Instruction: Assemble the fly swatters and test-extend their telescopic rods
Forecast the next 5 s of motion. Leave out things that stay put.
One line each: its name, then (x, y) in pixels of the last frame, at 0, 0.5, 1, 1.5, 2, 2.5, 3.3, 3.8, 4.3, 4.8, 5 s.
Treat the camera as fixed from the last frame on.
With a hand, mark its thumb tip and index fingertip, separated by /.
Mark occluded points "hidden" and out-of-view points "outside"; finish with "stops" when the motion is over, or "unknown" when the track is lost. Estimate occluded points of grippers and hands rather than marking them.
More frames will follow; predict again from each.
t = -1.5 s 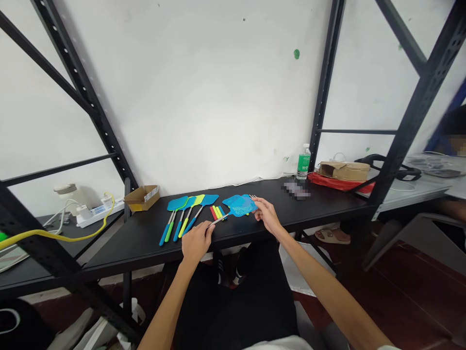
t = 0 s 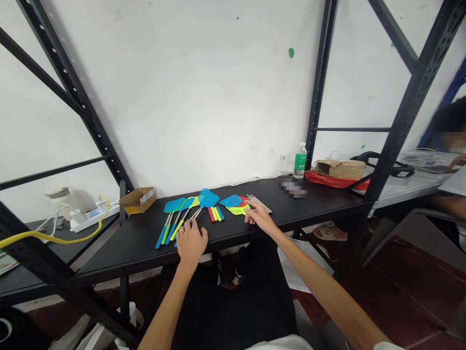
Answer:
red swatter handle: (211, 215) (211, 215) (211, 215) (206, 216) (207, 219) (210, 222) (210, 223) (214, 225) stops
telescopic metal rod: hidden hidden hidden hidden (257, 204) (258, 203) (263, 191) (267, 195) (257, 204) (238, 215) (237, 215)
left hand: (201, 228)/(196, 221) (213, 229)/(213, 219) (216, 231)/(217, 219) (215, 231)/(216, 221) (214, 230)/(214, 226) (211, 230)/(212, 231) (205, 228)/(207, 226) (206, 230)/(212, 224) stops
right hand: (246, 211)/(243, 202) (246, 212)/(241, 209) (251, 211)/(247, 209) (264, 212)/(263, 212) (262, 215)/(265, 217) (261, 204)/(266, 210) (262, 195)/(263, 197) (259, 198)/(257, 201) (252, 202)/(253, 205) (245, 206)/(241, 211) (245, 207)/(241, 212)

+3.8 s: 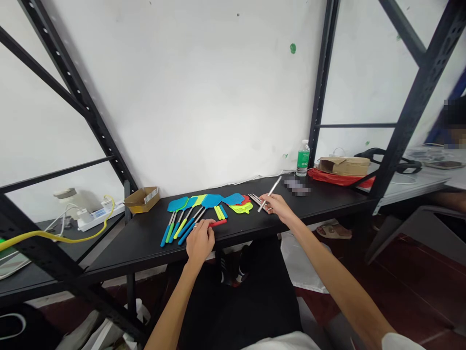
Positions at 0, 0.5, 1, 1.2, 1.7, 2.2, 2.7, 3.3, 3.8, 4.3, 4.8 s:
red swatter handle: (217, 224) (217, 226) (218, 225) (218, 225) (218, 225) (218, 226) (219, 225) (219, 225) (218, 224) (213, 223) (206, 219)
telescopic metal rod: (269, 193) (260, 202) (241, 213) (240, 214) (241, 214) (241, 214) (242, 215) (241, 214) (239, 214) (234, 200) (201, 189)
right hand: (261, 196)/(260, 200) (255, 200)/(255, 203) (248, 204)/(244, 210) (248, 205)/(244, 210) (248, 207)/(244, 211) (247, 207)/(244, 212) (248, 207)/(245, 212) (247, 207)/(243, 211) (247, 207)/(242, 211) (244, 210)/(238, 212) (244, 211)/(239, 212)

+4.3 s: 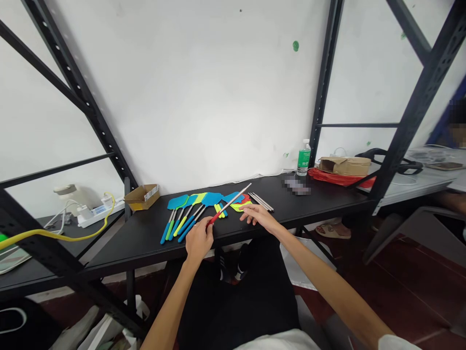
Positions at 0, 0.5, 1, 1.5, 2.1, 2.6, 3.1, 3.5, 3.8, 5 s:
telescopic metal rod: (234, 198) (201, 187) (204, 193) (219, 197) (201, 191) (238, 209) (240, 212) (240, 213) stops
right hand: (244, 209)/(238, 210) (244, 209)/(239, 211) (244, 209)/(239, 211) (244, 209)/(239, 210) (244, 210)/(239, 207) (247, 206)/(242, 204) (246, 206)/(245, 211) (246, 207)/(247, 215) (245, 208)/(247, 219) (242, 214)/(245, 220)

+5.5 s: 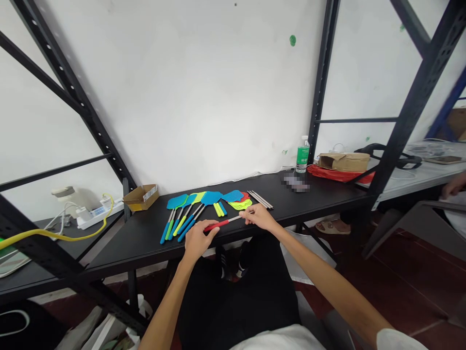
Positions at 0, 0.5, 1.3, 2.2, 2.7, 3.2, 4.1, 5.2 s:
red swatter head: (245, 195) (245, 195) (243, 197) (240, 204) (241, 199) (250, 193) (260, 190) (255, 191)
right hand: (240, 213)/(244, 221) (244, 206)/(241, 206) (241, 205)/(242, 202) (239, 208)/(242, 205) (242, 201)/(240, 201) (262, 189)/(259, 191) (258, 195)/(255, 197) (250, 200)/(249, 200)

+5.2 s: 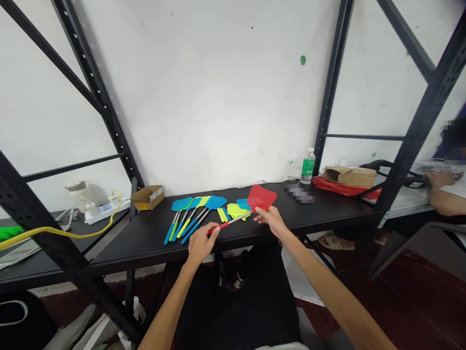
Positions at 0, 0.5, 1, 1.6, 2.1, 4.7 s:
red swatter handle: (219, 227) (219, 227) (219, 227) (219, 227) (218, 228) (207, 217)
telescopic metal rod: (240, 218) (240, 218) (239, 216) (238, 216) (238, 215) (213, 199)
red swatter head: (261, 198) (261, 198) (261, 196) (262, 196) (263, 196) (225, 170)
left hand: (218, 227)/(220, 227) (218, 228)/(220, 227) (217, 227)/(220, 227) (217, 229)/(220, 229) (217, 229)/(221, 230) (206, 220)/(210, 226)

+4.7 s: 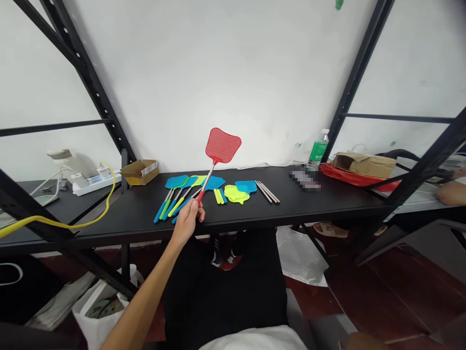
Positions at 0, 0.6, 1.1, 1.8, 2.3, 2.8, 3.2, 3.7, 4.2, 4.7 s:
red swatter handle: (199, 198) (201, 198) (207, 206) (210, 212) (209, 211) (205, 210) (202, 211) (203, 211) (195, 202) (195, 204)
telescopic metal rod: (208, 179) (209, 178) (225, 193) (230, 205) (229, 204) (227, 204) (225, 203) (225, 203) (206, 188) (204, 195)
red swatter head: (223, 146) (224, 146) (256, 171) (266, 189) (266, 192) (261, 192) (257, 194) (258, 193) (222, 170) (217, 181)
left hand: (198, 201)/(203, 208) (199, 201)/(203, 208) (205, 205)/(208, 215) (209, 211)/(208, 220) (208, 213)/(211, 214) (206, 212)/(208, 211) (206, 211)/(206, 210) (204, 213)/(205, 211) (195, 205)/(200, 204) (201, 210)/(203, 203)

